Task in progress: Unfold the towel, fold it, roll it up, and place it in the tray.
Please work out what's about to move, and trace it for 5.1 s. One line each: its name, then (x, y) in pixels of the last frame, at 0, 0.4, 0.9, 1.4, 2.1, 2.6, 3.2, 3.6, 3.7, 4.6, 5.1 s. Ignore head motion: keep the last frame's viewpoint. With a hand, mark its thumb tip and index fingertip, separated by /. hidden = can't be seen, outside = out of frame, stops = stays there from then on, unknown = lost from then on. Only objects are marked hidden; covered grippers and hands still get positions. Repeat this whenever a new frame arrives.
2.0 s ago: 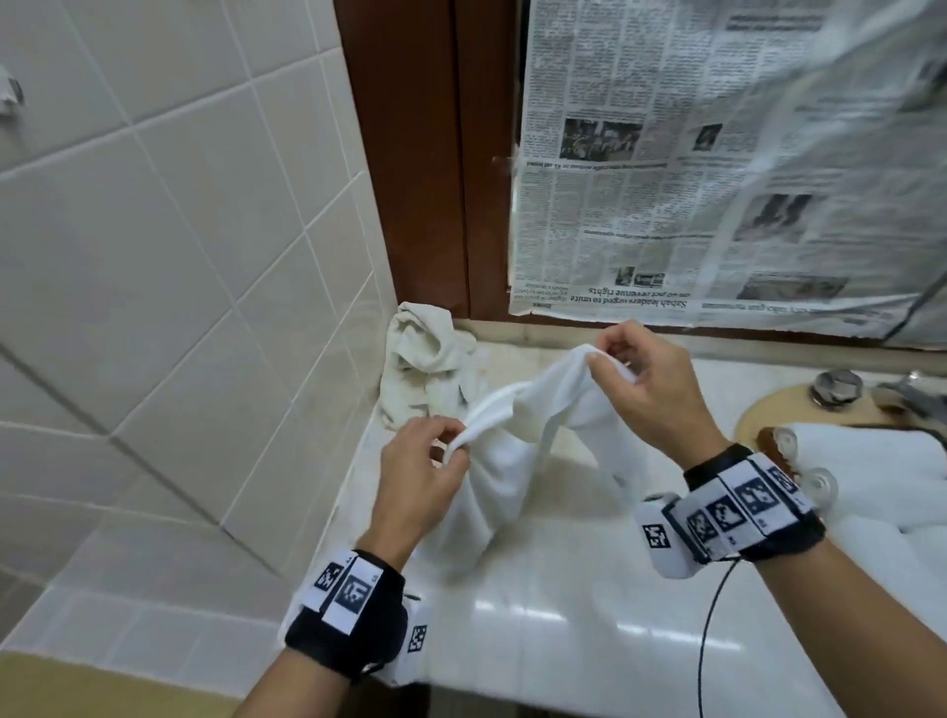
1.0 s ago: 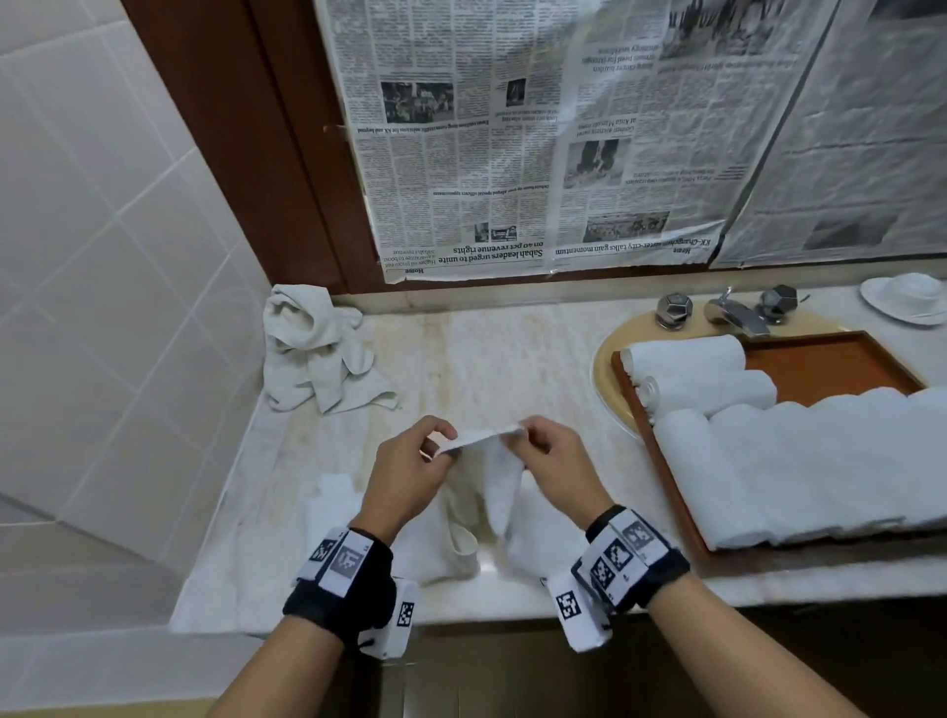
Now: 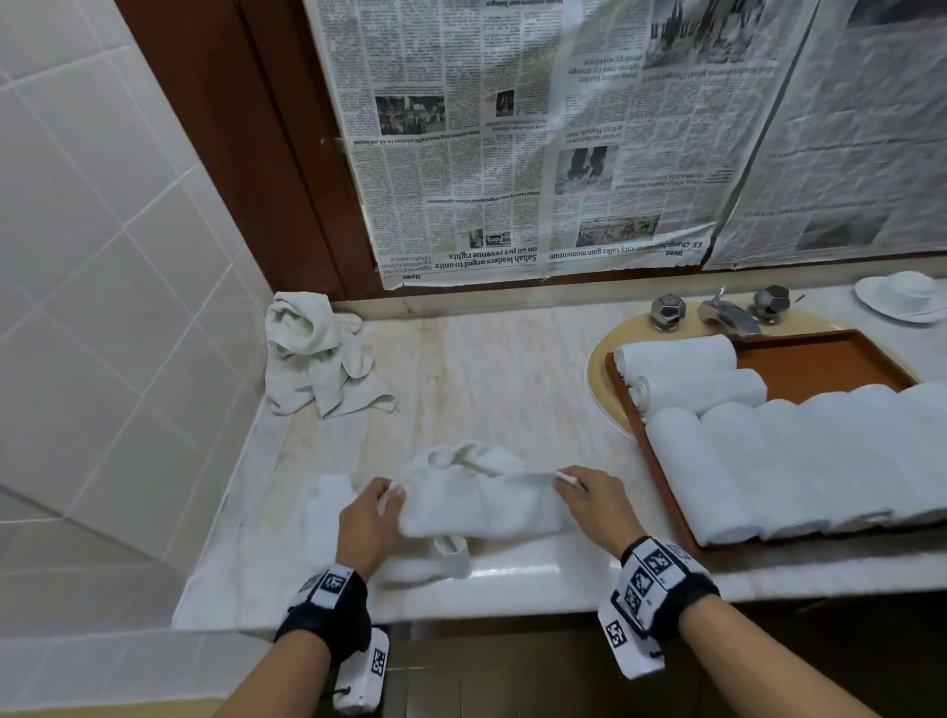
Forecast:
white hand towel with small label: (466, 506) (507, 600) (461, 621) (412, 611) (478, 616) (464, 558) (490, 463) (491, 428) (489, 419) (486, 425) (494, 431)
left hand: (400, 490)/(399, 502) (475, 551)/(460, 566) (393, 526)/(400, 531) (291, 494)/(308, 490) (304, 469)/(315, 466) (314, 406)/(313, 407) (374, 324)/(375, 330) (394, 315)/(396, 319) (399, 313)/(401, 317) (460, 357)/(455, 339) (474, 355)/(473, 343)
right hand: (558, 480)/(553, 485) (556, 540)/(582, 553) (574, 525)/(577, 543) (608, 478)/(607, 484) (640, 464)/(634, 471) (611, 393)/(621, 410) (583, 316)/(589, 328) (561, 301)/(562, 305) (556, 300)/(558, 303) (498, 358)/(501, 338) (557, 381)/(571, 380)

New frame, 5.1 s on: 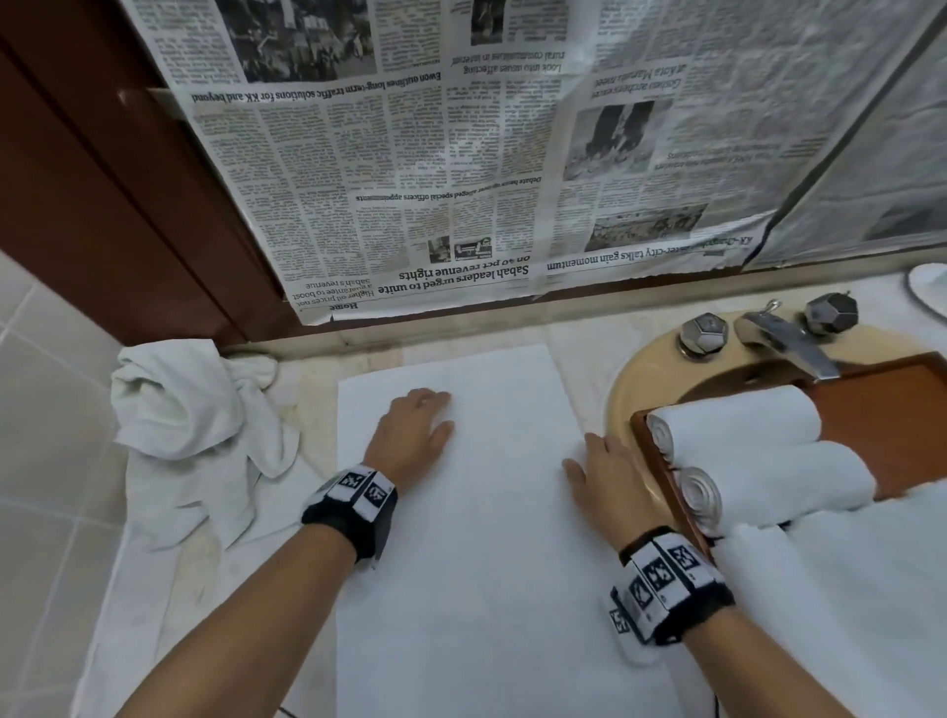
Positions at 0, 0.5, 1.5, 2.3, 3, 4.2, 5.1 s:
white hand towel with small label: (488, 540) (501, 533) (510, 524) (505, 533) (410, 496) (460, 559) (436, 615)
left hand: (448, 422)/(444, 396) (554, 395)/(570, 386) (552, 390)/(558, 391) (563, 364)/(564, 363) (372, 413)/(381, 408) (406, 443)/(417, 422) (364, 508)/(381, 506)
right hand: (571, 460)/(587, 451) (585, 503)/(590, 497) (602, 488)/(606, 497) (624, 482)/(627, 490) (406, 495)/(412, 504) (510, 528)/(517, 517) outside

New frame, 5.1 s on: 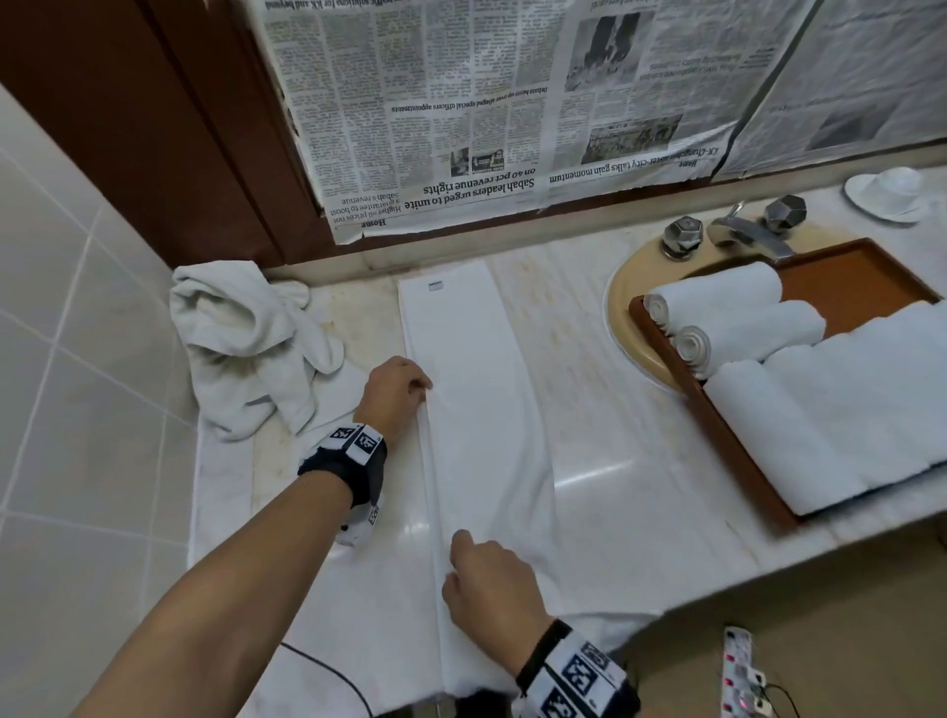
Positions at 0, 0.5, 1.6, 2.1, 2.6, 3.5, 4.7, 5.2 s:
white hand towel with small label: (488, 459) (480, 460) (480, 466) (504, 458) (512, 470) (510, 485) (512, 480) (530, 467)
left hand: (411, 393)/(426, 391) (408, 392)/(419, 391) (455, 462)/(445, 422) (484, 442)/(463, 407) (453, 526)/(478, 513) (451, 508)/(464, 507) (500, 544)/(487, 492) (525, 493)/(506, 452)
right hand: (458, 566)/(462, 564) (435, 566)/(445, 568) (497, 482)/(499, 435) (506, 514)/(519, 496) (505, 601)/(513, 580) (464, 639)/(471, 626) (541, 563)/(539, 500) (549, 528)/(540, 477)

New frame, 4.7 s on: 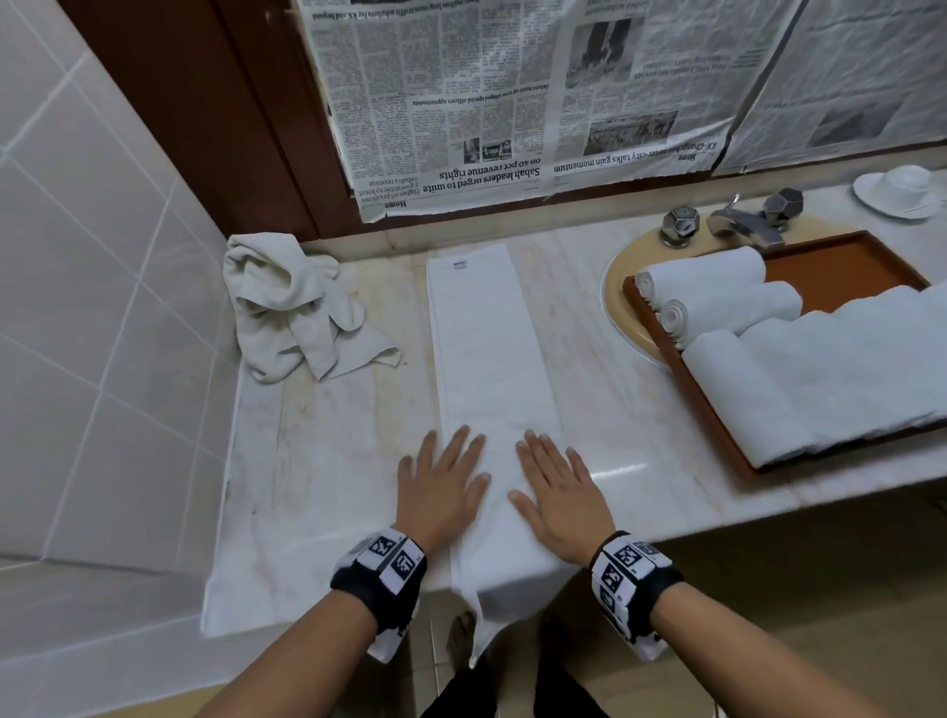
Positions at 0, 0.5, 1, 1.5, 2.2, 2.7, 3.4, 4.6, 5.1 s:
white hand towel with small label: (499, 422) (517, 414) (521, 416) (522, 421) (520, 412) (510, 394) (517, 373) (534, 389) (530, 382)
left hand: (484, 474)/(478, 434) (511, 436)/(497, 402) (508, 458)/(495, 421) (485, 501)/(470, 459) (503, 508)/(494, 472) (478, 394)/(468, 364) (515, 459)/(501, 424) (548, 536)/(539, 514) (519, 489)/(512, 476)
right hand: (516, 488)/(523, 444) (527, 463)/(526, 425) (537, 463)/(529, 424) (560, 480)/(559, 439) (544, 508)/(552, 477) (520, 399)/(523, 364) (538, 472)/(534, 439) (605, 543)/(596, 523) (595, 477)/(591, 471)

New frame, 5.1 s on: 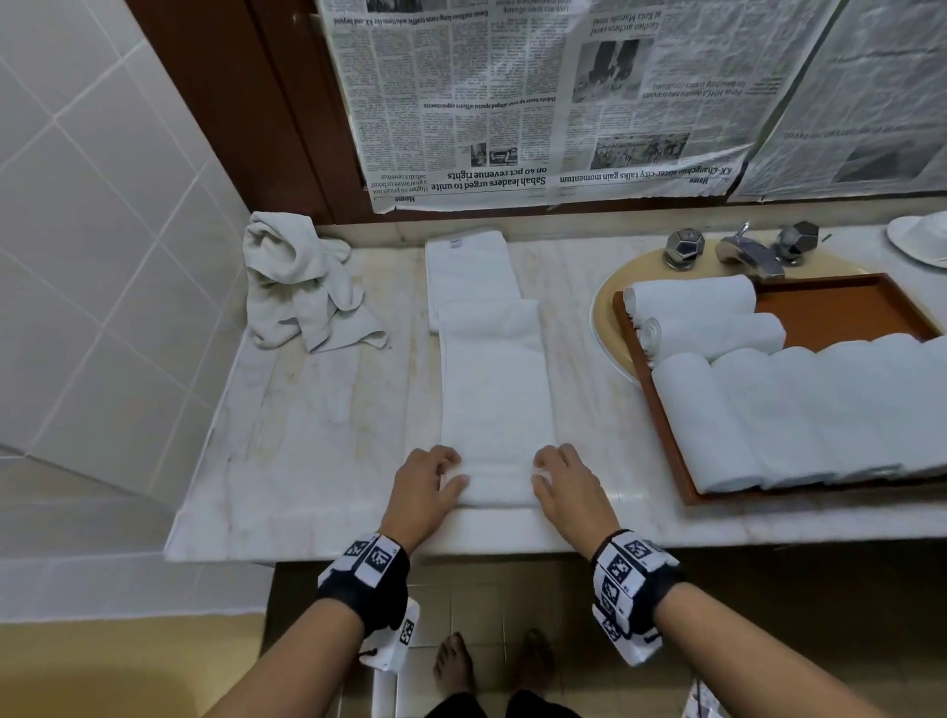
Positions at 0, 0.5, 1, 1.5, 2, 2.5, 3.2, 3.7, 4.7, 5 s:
left hand: (464, 477)/(461, 464) (489, 513)/(472, 496) (462, 468)/(463, 461) (473, 471)/(473, 472) (470, 456)/(467, 453) (468, 484)/(475, 468) (478, 480)/(461, 486) (480, 508)/(476, 472) (474, 453)/(469, 439) (479, 473)/(468, 432)
right hand: (540, 478)/(538, 472) (534, 511)/(537, 503) (537, 462)/(541, 472) (531, 523)/(530, 498) (532, 453)/(532, 453) (529, 506)/(520, 480) (524, 501)/(523, 484) (515, 473)/(527, 488) (507, 488)/(508, 461) (504, 452)/(509, 449)

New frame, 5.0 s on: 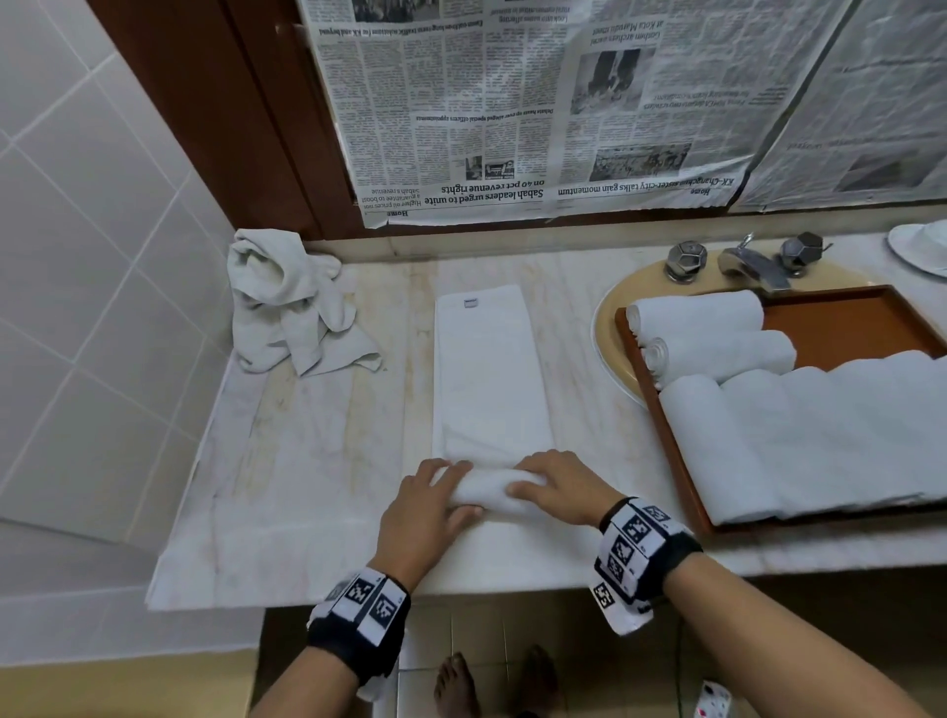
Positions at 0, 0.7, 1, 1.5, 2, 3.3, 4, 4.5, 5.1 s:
white hand towel with small label: (491, 412) (489, 406) (491, 414) (485, 424) (489, 425) (488, 425) (492, 451) (491, 460) (496, 475)
left hand: (483, 508)/(469, 462) (480, 483)/(466, 445) (478, 475)/(465, 458) (491, 514)/(473, 461) (487, 498)/(467, 456) (494, 479)/(471, 445) (494, 505)/(472, 452) (498, 505)/(474, 456) (496, 515)/(479, 453)
right hand: (508, 484)/(513, 479) (497, 478)/(506, 465) (508, 461)/(513, 451) (499, 461)/(520, 477) (498, 498)/(506, 475) (498, 486)/(503, 448) (505, 501)/(517, 479) (507, 502)/(510, 462) (520, 508)/(514, 457)

